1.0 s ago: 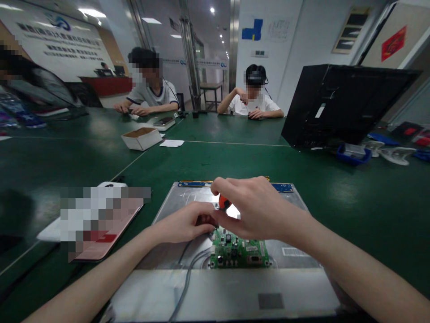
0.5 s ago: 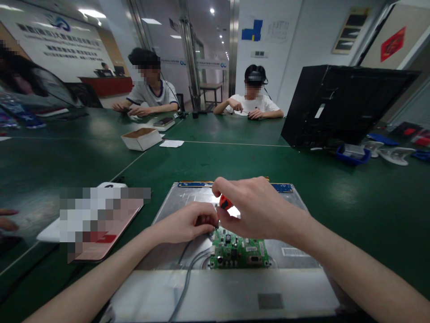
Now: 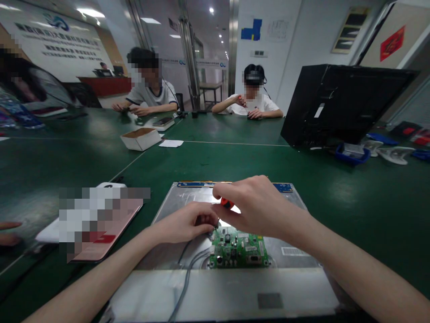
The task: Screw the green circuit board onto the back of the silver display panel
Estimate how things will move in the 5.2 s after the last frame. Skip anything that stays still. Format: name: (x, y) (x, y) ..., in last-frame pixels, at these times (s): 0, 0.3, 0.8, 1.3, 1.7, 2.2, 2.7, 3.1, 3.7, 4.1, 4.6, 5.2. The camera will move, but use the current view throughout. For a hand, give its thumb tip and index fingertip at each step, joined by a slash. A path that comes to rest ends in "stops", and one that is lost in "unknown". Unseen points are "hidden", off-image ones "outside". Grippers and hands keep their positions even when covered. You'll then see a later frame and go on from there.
right hand: (218, 205)/(221, 204) (221, 211)/(217, 200) (219, 206)/(214, 196) (211, 212)/(213, 198) (222, 207)/(214, 195) (214, 207)/(214, 198) (212, 209)/(216, 198) (223, 205)/(216, 194) (215, 205)/(216, 197) (214, 211)/(215, 196) stops

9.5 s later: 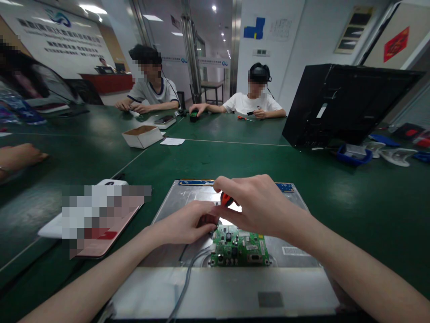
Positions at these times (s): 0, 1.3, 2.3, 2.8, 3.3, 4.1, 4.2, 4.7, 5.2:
orange and black screwdriver: (226, 200) (226, 199) (226, 199) (226, 198) (226, 199) (226, 199) (227, 199) (227, 197) (234, 191)
right hand: (214, 207)/(218, 197) (221, 206)/(215, 193) (216, 208)/(217, 195) (224, 205)/(217, 192) (223, 204)/(216, 192) (223, 203)/(216, 191) (224, 203)/(216, 191) (221, 202)/(216, 190) (227, 194)/(223, 181)

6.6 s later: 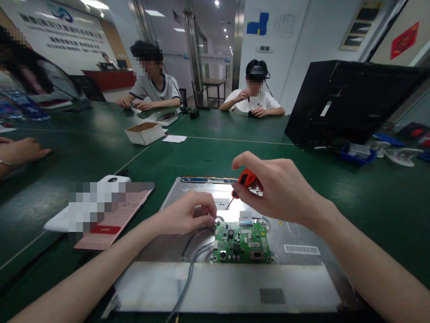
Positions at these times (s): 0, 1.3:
left hand: (216, 221)/(212, 224) (219, 269)/(217, 268)

